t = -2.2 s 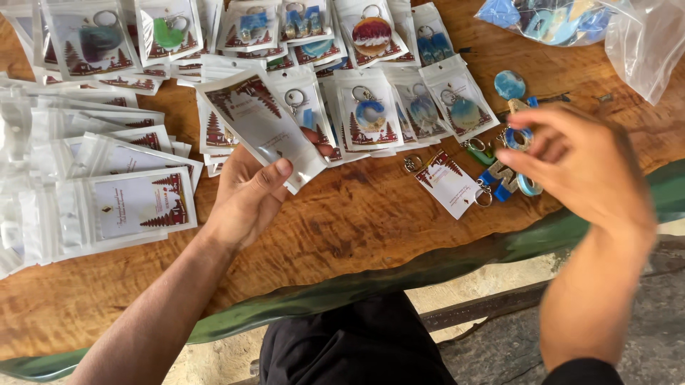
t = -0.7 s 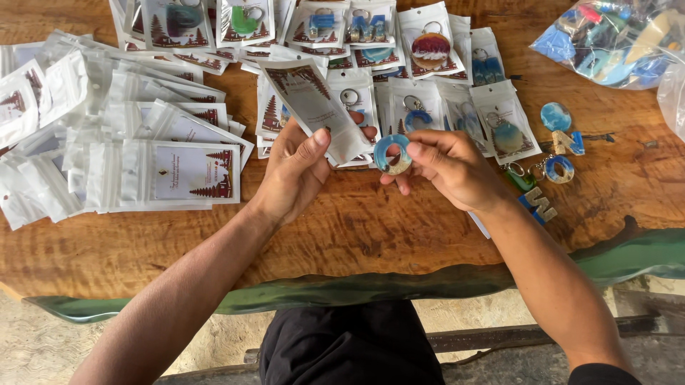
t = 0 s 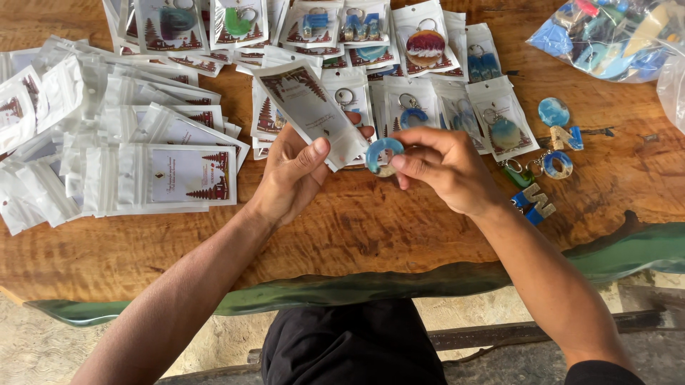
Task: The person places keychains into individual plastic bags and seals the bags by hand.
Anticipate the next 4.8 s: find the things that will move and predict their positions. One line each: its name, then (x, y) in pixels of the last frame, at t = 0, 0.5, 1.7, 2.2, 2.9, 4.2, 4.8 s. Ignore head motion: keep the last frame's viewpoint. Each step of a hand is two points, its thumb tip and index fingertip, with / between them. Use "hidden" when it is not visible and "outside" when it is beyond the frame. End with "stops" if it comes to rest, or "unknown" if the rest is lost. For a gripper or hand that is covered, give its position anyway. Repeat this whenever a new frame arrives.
white zip bag with printed card: (311, 112) (314, 113) (345, 162) (364, 168) (364, 168) (363, 148) (372, 190)
blue and sand ring-shaped keychain: (384, 156) (375, 161) (378, 169) (383, 169) (369, 169) (341, 148) (354, 207)
left hand: (324, 144)/(345, 116) (349, 161)/(346, 112) (387, 219)/(364, 120) (332, 156)/(336, 150) (365, 175)/(347, 133) (328, 139)/(336, 131) (366, 172)/(366, 177)
right hand: (396, 167)/(385, 155) (391, 159)/(386, 154) (394, 191)/(371, 154) (389, 187)/(383, 174) (383, 178)/(375, 178) (419, 136)/(406, 154) (397, 165)/(395, 175)

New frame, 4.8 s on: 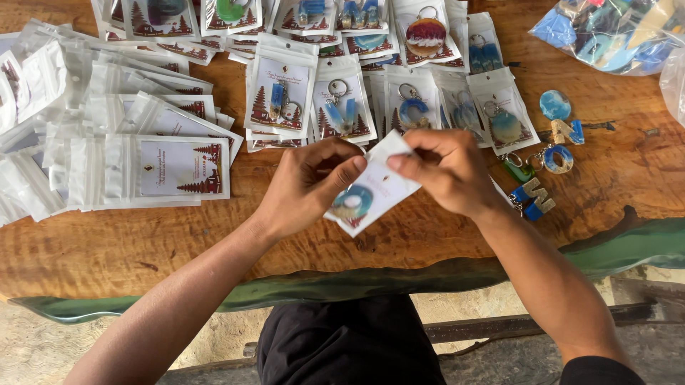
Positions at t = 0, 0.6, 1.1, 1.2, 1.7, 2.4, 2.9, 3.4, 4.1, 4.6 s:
white zip bag with printed card: (369, 184) (365, 195) (355, 173) (351, 161) (522, 38) (484, 45) stops
blue and sand ring-shaped keychain: (351, 202) (351, 215) (346, 195) (345, 186) (516, 49) (481, 56) stops
green letter keychain: (519, 170) (519, 170) (519, 170) (519, 170) (519, 170) (519, 170) (519, 170) (523, 171) (560, 94) (460, 96)
white zip bag with printed card: (168, 167) (168, 167) (168, 167) (168, 167) (168, 167) (168, 167) (168, 167) (168, 167) (191, 183) (175, 145)
white zip bag with red tree card: hidden hidden hidden hidden hidden hidden hidden hidden (163, 211) (159, 193)
blue and sand letter N keychain: (568, 132) (568, 132) (568, 132) (568, 132) (568, 132) (568, 132) (564, 168) hidden hidden (561, 165)
left hand: (364, 166)/(364, 170) (357, 165)/(354, 175) (330, 139)/(341, 147) (318, 124)/(327, 130) (341, 147)/(351, 137) (348, 160)/(355, 152) (351, 172)/(346, 165) (218, 161)/(178, 122) (201, 163)/(195, 167) (185, 121)/(182, 118)
right hand: (396, 159)/(393, 169) (374, 173)/(384, 181) (374, 179)/(371, 170) (374, 173)/(367, 169) (543, 33)/(552, 24) (557, 100)/(578, 79) (539, 170)/(550, 151) (518, 175)/(526, 165) (565, 90)/(552, 90) (475, 86)/(456, 86)

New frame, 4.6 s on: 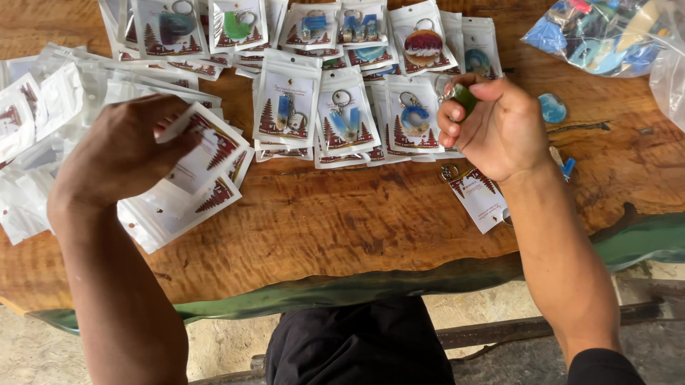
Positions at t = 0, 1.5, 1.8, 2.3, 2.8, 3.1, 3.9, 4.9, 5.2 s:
green letter keychain: (462, 101) (432, 137) (428, 145) (422, 159) hidden hidden (405, 153) (374, 169) (372, 167)
white zip bag with printed card: (193, 155) (344, 121) (356, 128) (370, 187) (367, 186) (365, 182) (359, 174) stops
left hand: (199, 133)/(194, 130) (305, 118)/(304, 126) (321, 131)/(311, 132) (391, 241)/(382, 146) (390, 221)/(375, 151) (391, 219)/(371, 142) (386, 206)/(360, 133) (385, 202)/(360, 132) (382, 199)/(358, 128)
right hand: (475, 91)/(456, 92) (432, 129)/(408, 111) (409, 138)/(404, 145) (390, 171)/(400, 181) (394, 164)/(391, 176) (409, 150)/(395, 147) (429, 148)/(438, 125) (400, 169)/(396, 148) (396, 171)/(399, 154)

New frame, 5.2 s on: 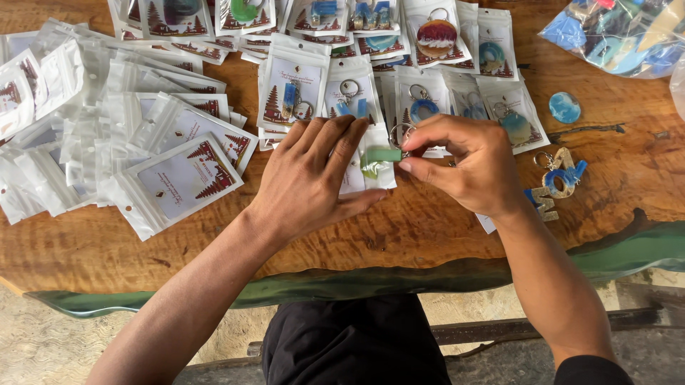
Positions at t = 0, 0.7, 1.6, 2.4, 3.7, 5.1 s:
green letter keychain: (380, 159) (366, 170) (367, 176) (356, 176) (367, 164) (360, 159)
white zip bag with printed card: (362, 163) (363, 167) (359, 177) (359, 171) (376, 156) (379, 158)
left hand: (387, 193)/(365, 118) (388, 198)/(368, 124) (398, 206)/(378, 136) (395, 202)/(372, 128) (365, 186)/(336, 93) (363, 171)/(350, 106)
right hand: (402, 164)/(406, 147) (401, 160)/(411, 146) (386, 181)/(381, 170) (421, 170)/(402, 145) (389, 165)/(386, 147) (389, 164)/(379, 153)

